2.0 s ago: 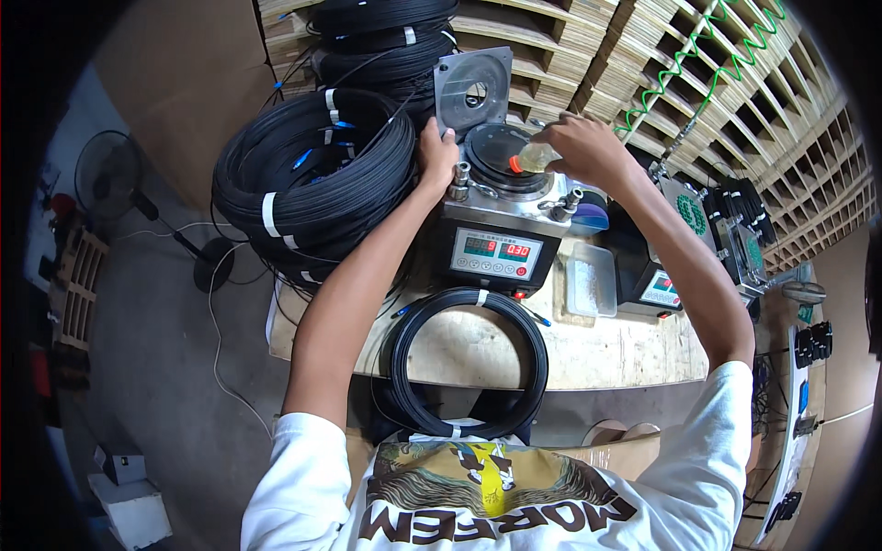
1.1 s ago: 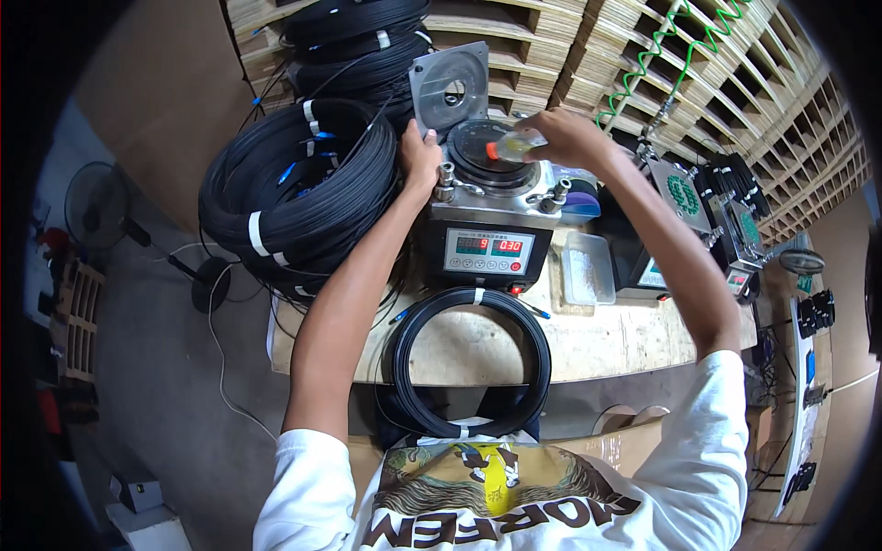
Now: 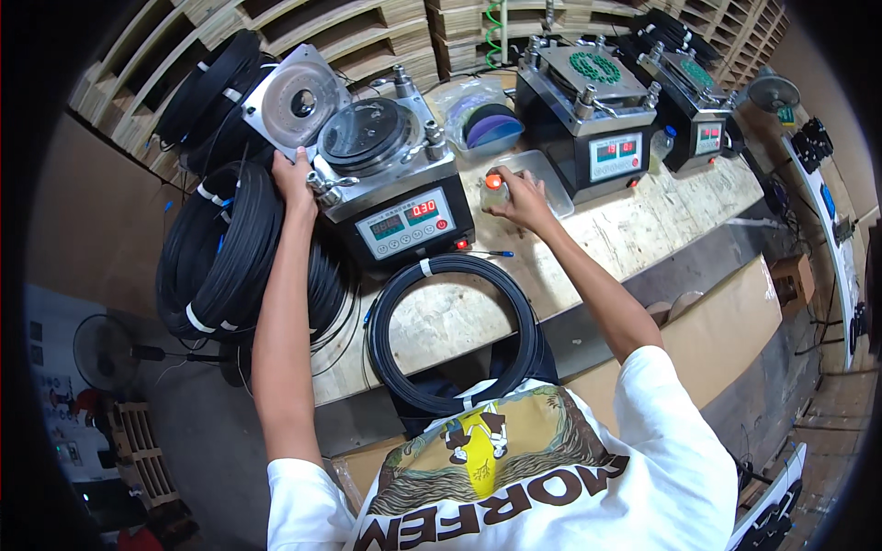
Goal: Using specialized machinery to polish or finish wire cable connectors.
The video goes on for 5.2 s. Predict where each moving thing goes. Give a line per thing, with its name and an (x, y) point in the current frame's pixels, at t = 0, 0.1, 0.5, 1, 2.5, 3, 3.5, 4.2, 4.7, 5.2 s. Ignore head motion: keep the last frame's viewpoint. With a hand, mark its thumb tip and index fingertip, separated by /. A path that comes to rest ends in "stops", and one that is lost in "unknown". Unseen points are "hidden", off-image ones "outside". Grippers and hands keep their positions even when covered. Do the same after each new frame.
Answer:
square metal polishing fixture with blue ring: (299, 101) (303, 100) (301, 104) (327, 92) (378, 124) (368, 124) stops
black cable coil with blue connectors: (452, 335) (452, 335) (452, 335) (452, 335) (452, 335) (452, 335) (453, 337) (457, 350) (452, 354) (447, 358)
left hand: (306, 145)/(300, 145) (311, 144)/(304, 143) (315, 145)/(308, 140) (327, 124)/(321, 112) (342, 142)/(329, 138) (349, 254)/(352, 237) (395, 286)/(396, 282) (406, 282)/(406, 270) (412, 287)/(413, 252) (410, 254)/(417, 234)
right hand: (492, 208)/(498, 172) (492, 180)/(496, 153) (284, 55)/(294, 53) (331, 42)/(347, 46) (416, 110)/(426, 97) (490, 167)/(483, 158) (493, 248)/(491, 245) (465, 247)/(463, 241) (444, 248)/(439, 244) (447, 244)/(437, 246)

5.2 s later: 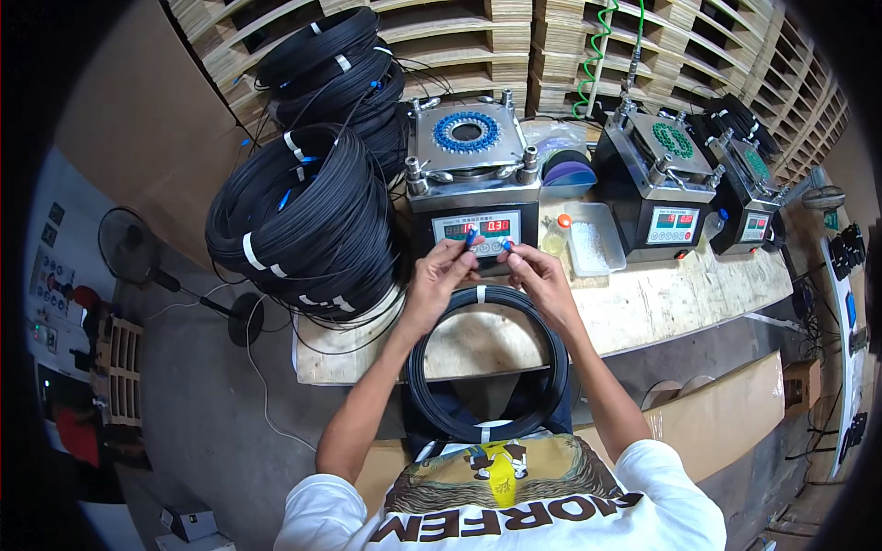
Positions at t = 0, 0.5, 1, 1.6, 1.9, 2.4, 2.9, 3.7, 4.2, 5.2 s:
black cable coil with blue connectors: (488, 364) (486, 363) (488, 364) (489, 360) (493, 359) (509, 357) (503, 354) (486, 360) (483, 359) (506, 355)
left hand: (478, 259)/(487, 243) (502, 271)/(511, 256) (502, 275)/(513, 256) (500, 282)/(514, 279) (497, 276)/(508, 282) (506, 282)/(511, 293) (512, 282)/(517, 295) (514, 286)/(520, 293) (514, 292)/(519, 292) (514, 309)/(519, 316)
right hand: (514, 259)/(503, 259) (505, 278)/(492, 271) (498, 296)/(487, 291) (494, 311)/(485, 314) (521, 296)/(515, 281) (591, 245)/(586, 240) (592, 241)/(589, 238) (532, 270)/(529, 264) (527, 284)/(523, 274) (605, 239)/(600, 232)

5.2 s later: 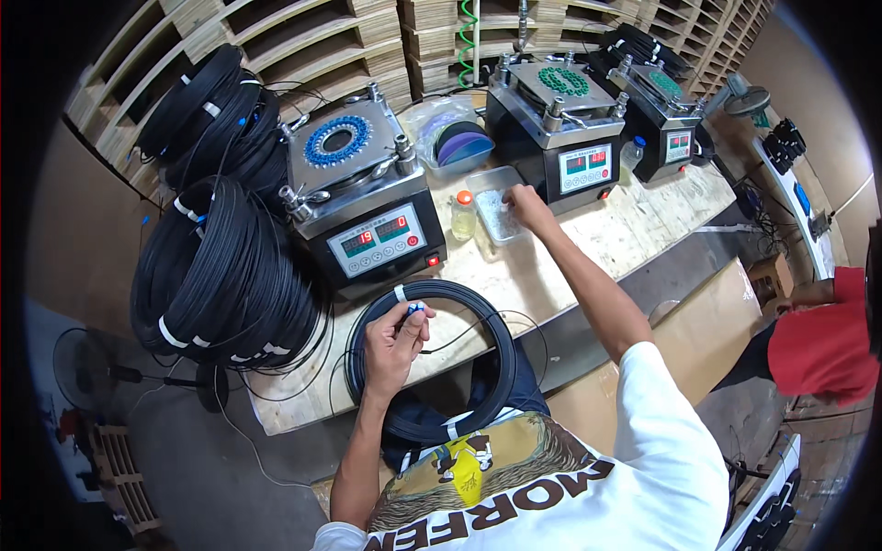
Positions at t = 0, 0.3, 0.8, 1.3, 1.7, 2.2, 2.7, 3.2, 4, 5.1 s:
black cable coil with blue connectors: (431, 361) (425, 366) (421, 367) (408, 373) (405, 375) (406, 374) (406, 373) (405, 374) (411, 373) (422, 375)
left hand: (423, 313)/(433, 317) (415, 318)/(427, 319) (417, 311)/(429, 315) (411, 310)/(425, 314) (411, 313)/(420, 320) (410, 307)/(420, 321) (416, 313)/(429, 324) (411, 314)/(426, 325) (360, 285)/(385, 279) (389, 286)/(400, 298)
right hand: (513, 203)/(505, 197) (501, 206)/(499, 202) (498, 193)/(495, 187) (420, 275)/(417, 269) (414, 302)/(406, 292) (415, 303)/(406, 294) (429, 308)/(407, 300) (419, 303)/(407, 294) (416, 328)/(398, 297) (402, 292)/(401, 295)

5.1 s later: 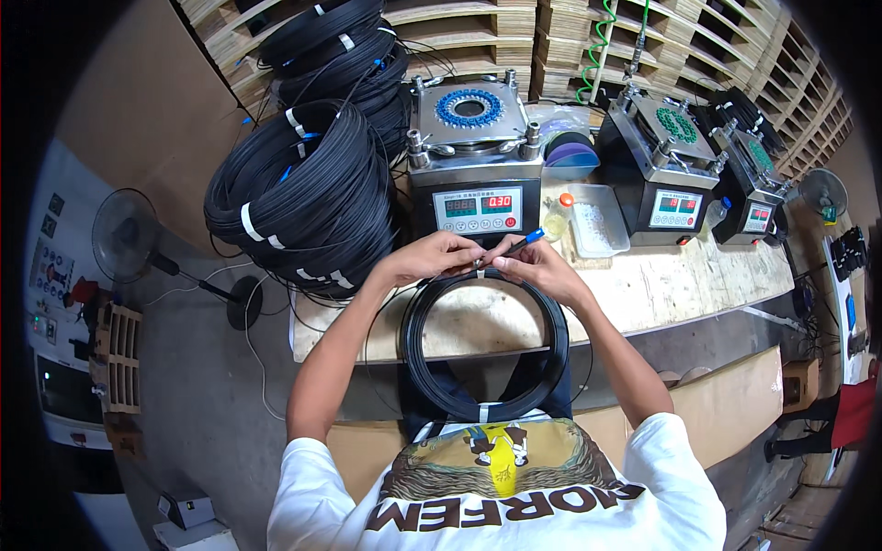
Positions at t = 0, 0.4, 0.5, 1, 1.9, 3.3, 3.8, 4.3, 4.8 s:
black cable coil with blue connectors: (485, 344) (484, 341) (484, 341) (484, 342) (484, 343) (482, 329) (317, 184) (284, 159) (302, 159)
left hand: (485, 252)/(488, 267) (443, 249)/(460, 243) (429, 256)/(448, 248) (422, 270)/(437, 263) (445, 276)/(445, 273) (444, 279)/(431, 258) (240, 110)/(235, 113) (239, 125)/(231, 126) (258, 138)/(258, 128)
right hand: (497, 260)/(494, 264) (545, 233)/(537, 229) (560, 235)/(555, 230) (535, 338)/(504, 344) (543, 267)/(534, 263) (524, 272)/(513, 246) (367, 59)/(355, 46) (308, 92)/(315, 80) (329, 106)/(331, 89)

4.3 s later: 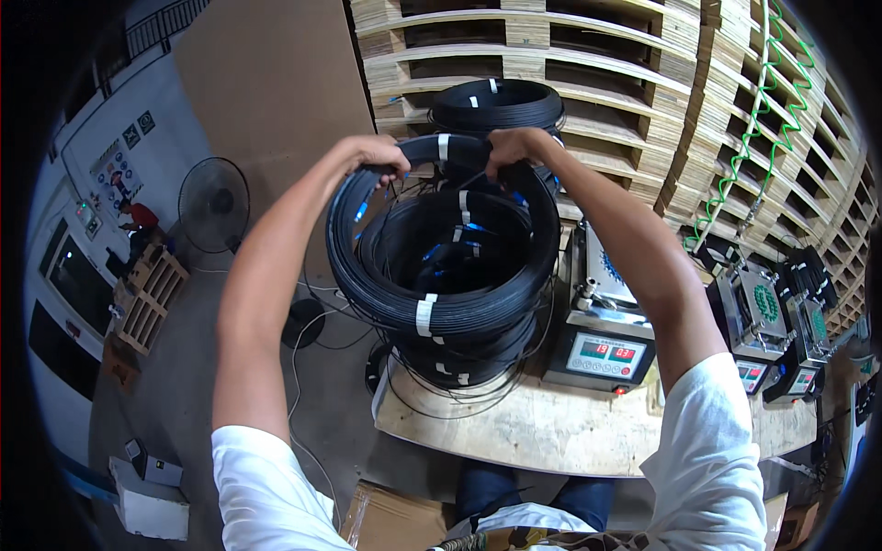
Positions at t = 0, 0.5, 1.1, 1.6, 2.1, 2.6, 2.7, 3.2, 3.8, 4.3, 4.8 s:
black cable coil with blue connectors: (444, 234) (453, 237) (455, 236) (455, 236) (451, 236) (448, 235) (458, 231) (480, 227) stops
left hand: (409, 177)/(401, 174) (416, 195)/(415, 183) (419, 203)/(418, 188) (415, 200)/(417, 185) (417, 206)/(412, 186) (412, 207)/(412, 188) (416, 203)/(418, 180) (482, 214)/(487, 208) (716, 428)/(714, 427) (792, 418)/(785, 423) (820, 386)/(817, 399)
right hand: (492, 180)/(493, 165) (500, 199)/(500, 179) (499, 202)/(503, 180) (488, 197)/(496, 177) (500, 201)/(493, 178) (491, 198)/(485, 168) (492, 193)/(482, 161) (587, 235)/(567, 195) (741, 451)/(743, 438) (787, 455)/(786, 447) (816, 390)/(804, 401)

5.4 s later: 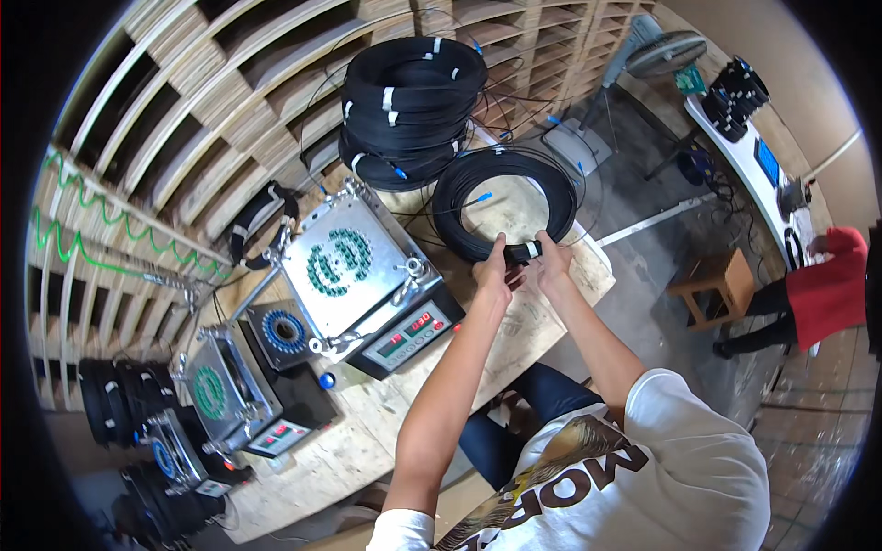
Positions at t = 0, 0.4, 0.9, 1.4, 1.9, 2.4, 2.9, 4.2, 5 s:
black cable coil with blue connectors: (504, 204) (517, 223) (608, 275) (575, 276) (390, 333) (370, 304) (377, 299) (378, 347) (396, 379)
left hand: (506, 232)/(513, 253) (508, 244)/(505, 244) (600, 322)/(574, 294) (543, 295)/(494, 250) (307, 389)/(293, 359) (266, 342)/(278, 315) (274, 314)/(286, 300) (196, 356)/(207, 323) (381, 395)/(377, 379)
right hand: (540, 232)/(540, 241) (568, 232)/(568, 228) (648, 271)/(649, 278) (644, 246)/(646, 237) (452, 247)/(429, 232) (436, 218)/(416, 208) (449, 227)/(433, 221) (326, 188)/(311, 171) (429, 346)/(402, 325)

